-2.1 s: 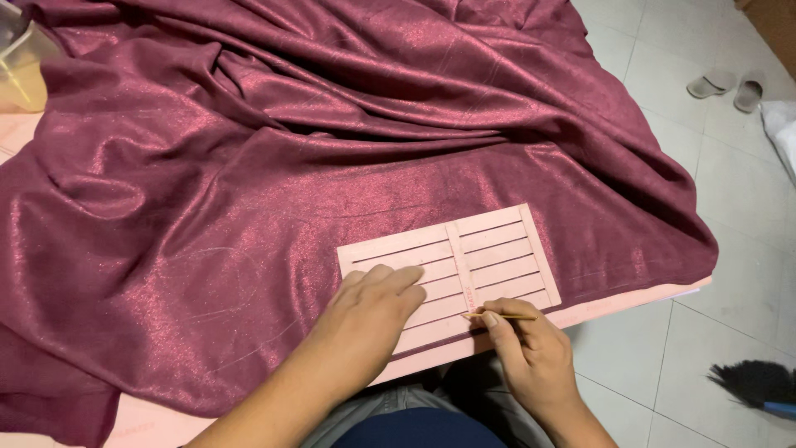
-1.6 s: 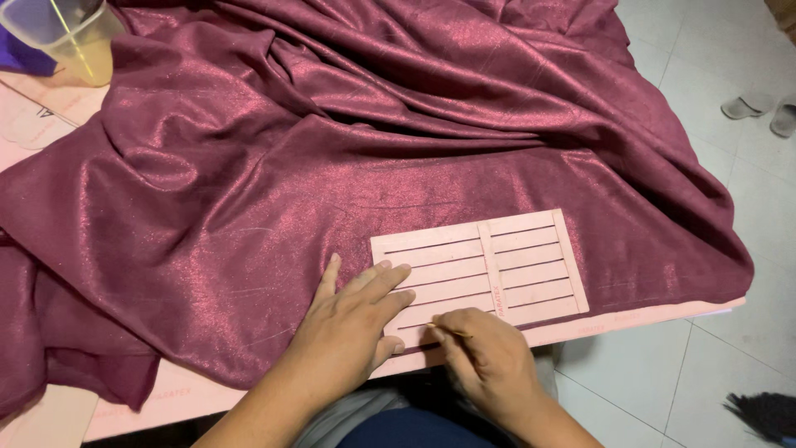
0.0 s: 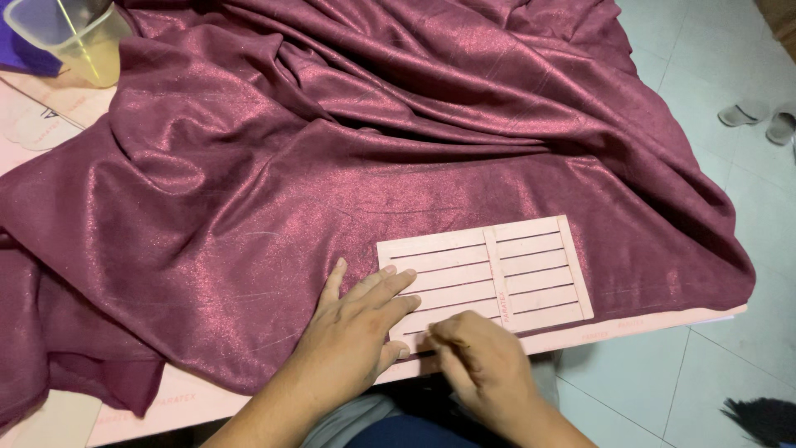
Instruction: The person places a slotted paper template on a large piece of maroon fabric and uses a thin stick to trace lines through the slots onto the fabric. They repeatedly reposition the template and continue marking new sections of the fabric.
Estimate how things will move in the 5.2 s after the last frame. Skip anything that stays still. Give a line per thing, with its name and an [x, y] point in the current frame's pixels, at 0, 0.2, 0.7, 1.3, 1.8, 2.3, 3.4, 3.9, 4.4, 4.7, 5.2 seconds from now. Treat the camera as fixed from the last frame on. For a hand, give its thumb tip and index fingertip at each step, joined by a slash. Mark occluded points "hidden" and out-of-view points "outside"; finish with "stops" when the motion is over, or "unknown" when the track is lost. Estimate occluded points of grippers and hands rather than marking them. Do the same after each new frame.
thin marking stick: [445, 337] [457, 332] [535, 299] [433, 319] [444, 317] [454, 315] [430, 294] [480, 290] [414, 299] [520, 273] [492, 268]
left hand: [401, 349]/[416, 299] [403, 352]/[415, 302] [402, 343]/[415, 300] [404, 343]/[408, 302] [399, 339]/[408, 299] [405, 342]/[407, 303] [404, 337]/[394, 306] [403, 337]/[393, 309] [397, 335]/[389, 307] [403, 338]/[395, 308] [403, 337]/[402, 297]
right hand: [443, 342]/[441, 331] [456, 334]/[453, 326] [523, 299]/[520, 291] [432, 325]/[424, 316] [421, 331]/[417, 323] [444, 321]/[442, 313] [426, 298]/[424, 291] [467, 289]/[470, 285] [415, 304]/[413, 297] [506, 273]/[510, 271] [475, 269]/[479, 265]

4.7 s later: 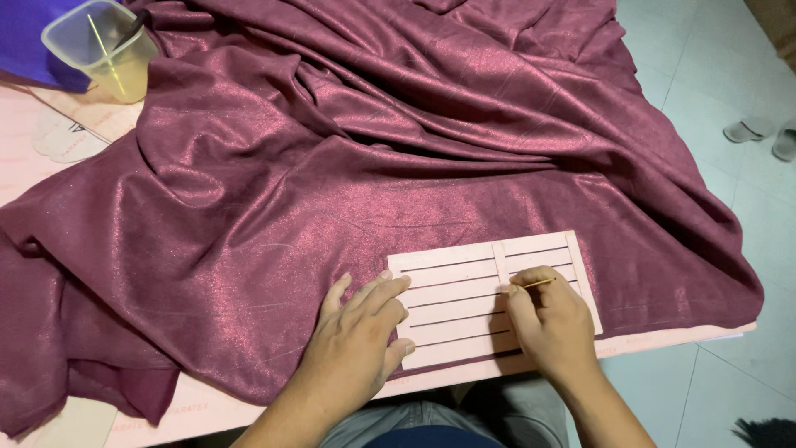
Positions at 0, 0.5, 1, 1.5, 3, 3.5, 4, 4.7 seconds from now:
thin marking stick: [527, 286] [500, 282] [459, 287] [491, 278] [488, 263] [487, 257] [513, 254] hidden
left hand: [411, 349]/[403, 320] [411, 349]/[410, 308] [429, 364]/[412, 313] [442, 376]/[413, 312] [442, 375]/[428, 310] [447, 377]/[431, 312] [444, 377]/[431, 312] [435, 383]/[428, 318]
right hand: [514, 287]/[517, 284] [483, 281]/[487, 278] [446, 291]/[450, 284] [477, 279]/[488, 275] [473, 265]/[476, 262] [469, 262]/[478, 258] [494, 253]/[502, 252] [592, 291]/[592, 281]

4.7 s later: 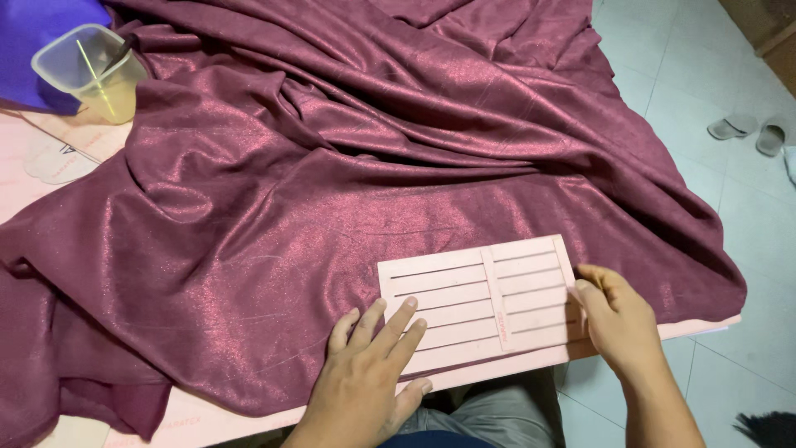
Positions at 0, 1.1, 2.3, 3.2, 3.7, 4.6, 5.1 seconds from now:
pink slotted paper template: [480, 302] [724, 191] [732, 187] [664, 177] [320, 331] [188, 341] [213, 353]
large shiny maroon fabric: [379, 193] [379, 193] [379, 193] [379, 193] [379, 193] [363, 179] [389, 184]
left hand: [429, 388]/[420, 324] [312, 401]/[315, 375] [297, 387]/[297, 377] [321, 401]/[321, 386] [315, 395]/[303, 339] [161, 327]/[156, 284] [137, 346]/[135, 300]
right hand: [582, 291]/[582, 281] [675, 285]/[676, 270] [651, 280]/[655, 261] [668, 267]/[675, 262] [450, 349]/[431, 330] [658, 308]/[681, 302] [729, 276]/[732, 290]

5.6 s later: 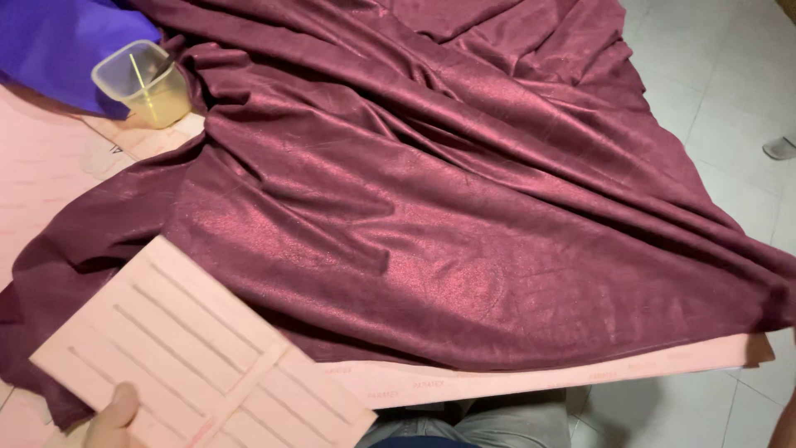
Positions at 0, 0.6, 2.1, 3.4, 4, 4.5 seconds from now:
pink slotted paper template: [199, 363] [455, 201] [522, 118] stops
large shiny maroon fabric: [429, 180] [360, 182] [380, 197] [390, 196] [371, 166] [371, 173]
left hand: [140, 363]/[146, 315] [311, 356]/[301, 316] [222, 377]/[221, 356] [126, 347]/[91, 322] [122, 222]/[110, 203] [183, 272]/[144, 241]
right hand: [747, 276]/[752, 251] [545, 264]/[541, 262] [683, 293]/[705, 306] [671, 186]/[686, 180] [685, 183]/[694, 192] [644, 256]/[654, 245]

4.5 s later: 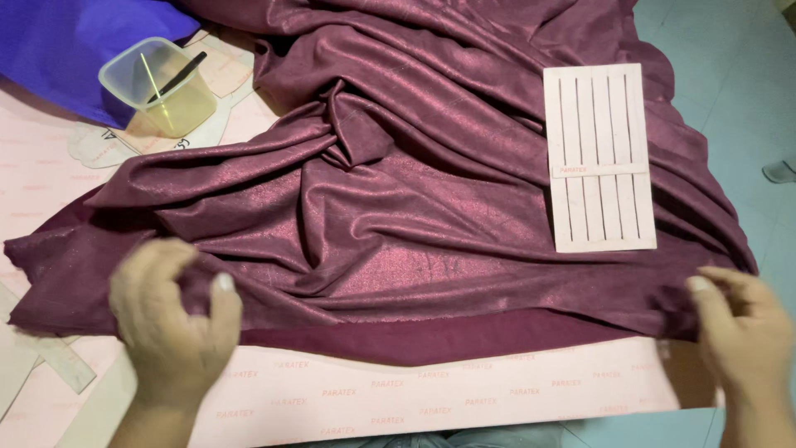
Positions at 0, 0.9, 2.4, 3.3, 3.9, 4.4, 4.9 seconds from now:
pink slotted paper template: [599, 157] [599, 157] [599, 157] [599, 157] [599, 157] [588, 145] [575, 190]
large shiny maroon fabric: [423, 187] [419, 208] [406, 213] [412, 212] [405, 216] [400, 216] [395, 206]
left hand: [225, 281]/[189, 248] [299, 380]/[300, 349] [288, 400]/[284, 391] [394, 340]/[385, 277] [380, 303]/[378, 248] [468, 380]/[474, 320] [416, 379]/[413, 319]
right hand: [680, 285]/[690, 275] [592, 361]/[584, 334] [680, 364]/[677, 357] [578, 259]/[592, 262] [568, 314]/[597, 291] [613, 221]/[660, 208] [635, 258]/[622, 272]

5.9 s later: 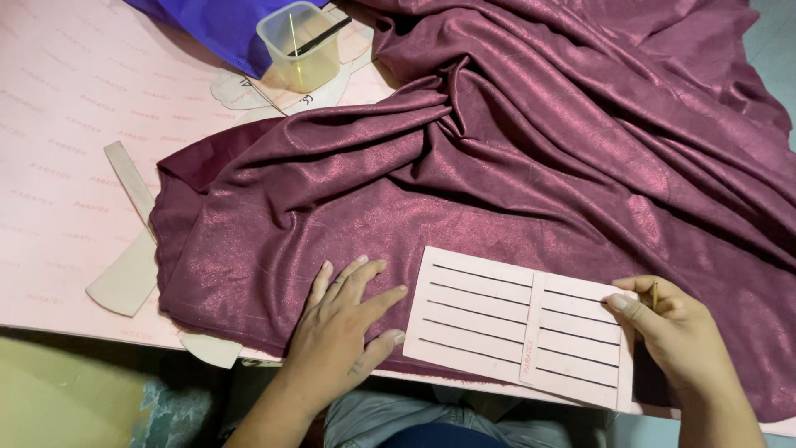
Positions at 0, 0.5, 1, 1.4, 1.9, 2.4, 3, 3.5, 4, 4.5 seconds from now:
pink slotted paper template: [519, 327] [509, 321] [495, 324] [475, 323] [465, 326] [457, 329] [484, 325] [493, 323] [489, 324] [479, 327]
left hand: [400, 340]/[401, 291] [399, 346]/[403, 295] [382, 333]/[381, 297] [362, 328]/[378, 244] [353, 329]/[370, 251] [344, 330]/[361, 255] [376, 326]/[377, 248] [390, 316]/[399, 252] [380, 320]/[393, 255] [396, 329]/[419, 308]
right hand: [616, 296]/[610, 290] [597, 296]/[616, 278] [609, 342]/[605, 326] [591, 344]/[581, 322] [574, 357]/[576, 338] [564, 374]/[561, 354] [590, 371]/[590, 351] [607, 369]/[604, 352] [600, 370]/[599, 353] [585, 371]/[581, 354]

